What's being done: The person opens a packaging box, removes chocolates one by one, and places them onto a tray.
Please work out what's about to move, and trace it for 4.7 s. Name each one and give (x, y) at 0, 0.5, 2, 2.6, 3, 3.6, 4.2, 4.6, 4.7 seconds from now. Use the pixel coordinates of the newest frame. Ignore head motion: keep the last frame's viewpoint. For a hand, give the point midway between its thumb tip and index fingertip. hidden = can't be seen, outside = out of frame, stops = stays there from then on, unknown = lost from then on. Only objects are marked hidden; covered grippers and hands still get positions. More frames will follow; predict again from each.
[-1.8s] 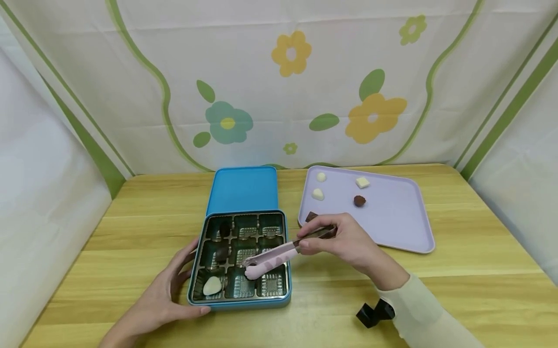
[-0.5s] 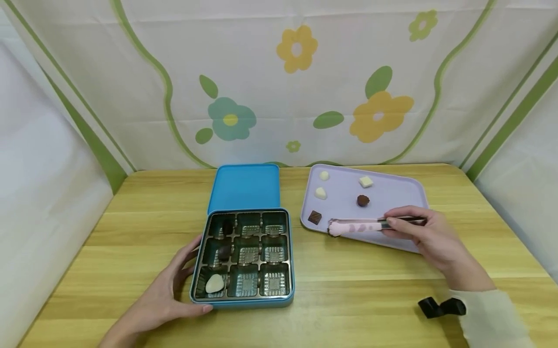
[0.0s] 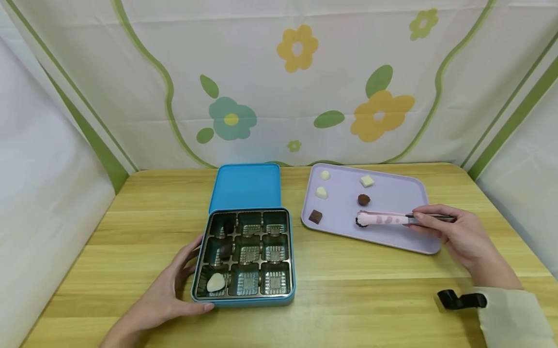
pink-tipped metal tongs: (403, 219) (408, 221) (415, 215) (412, 219) (413, 216) (398, 215) (339, 213) (302, 209) (295, 209)
right hand: (420, 215) (424, 218) (433, 212) (429, 215) (432, 213) (411, 212) (353, 210) (313, 205) (304, 204)

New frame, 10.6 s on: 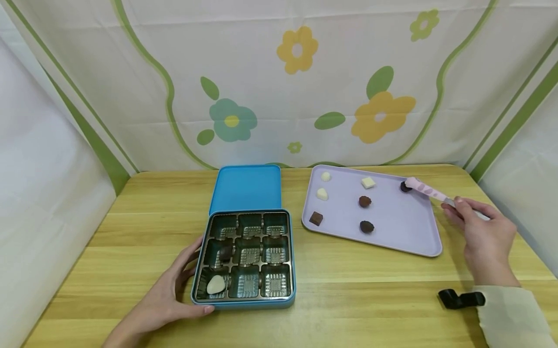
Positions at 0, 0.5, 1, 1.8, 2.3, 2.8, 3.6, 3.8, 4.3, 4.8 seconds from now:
pink-tipped metal tongs: (445, 198) (444, 197) (445, 193) (351, 206) (281, 228) (254, 241) (239, 240) (245, 238) (257, 238) (277, 232)
dark square chocolate: (226, 252) (226, 252) (226, 252) (226, 252) (226, 252) (226, 252) (219, 255) (219, 252) (222, 249) (238, 241)
right hand: (459, 198) (460, 199) (462, 193) (361, 205) (289, 226) (255, 237) (235, 238) (245, 236) (262, 235) (285, 227)

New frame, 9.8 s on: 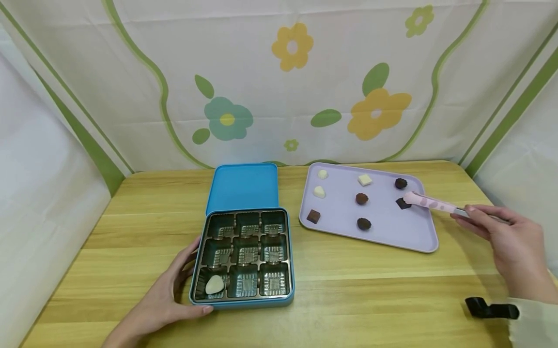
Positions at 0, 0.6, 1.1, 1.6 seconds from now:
pink-tipped metal tongs: (454, 209) (454, 203) (399, 202) (310, 224)
right hand: (473, 208) (473, 202) (415, 201) (320, 221)

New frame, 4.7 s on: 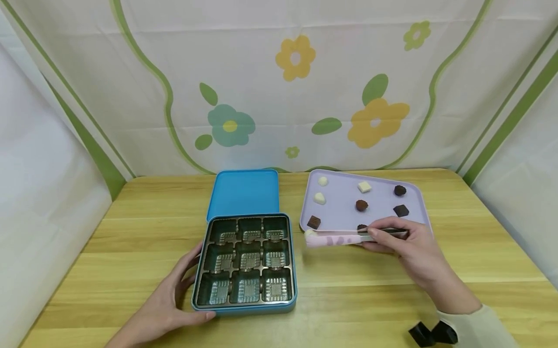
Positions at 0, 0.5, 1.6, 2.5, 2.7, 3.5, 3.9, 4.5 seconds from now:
pink-tipped metal tongs: (357, 237) (392, 237) (461, 239) (462, 239) (467, 240) (468, 239) (474, 238) (468, 239)
white teardrop chocolate: (311, 235) (344, 230) (405, 228) (401, 231) (406, 231) (407, 230) (409, 230) (406, 234)
right hand: (372, 233) (408, 234) (483, 236) (485, 237) (490, 237) stops

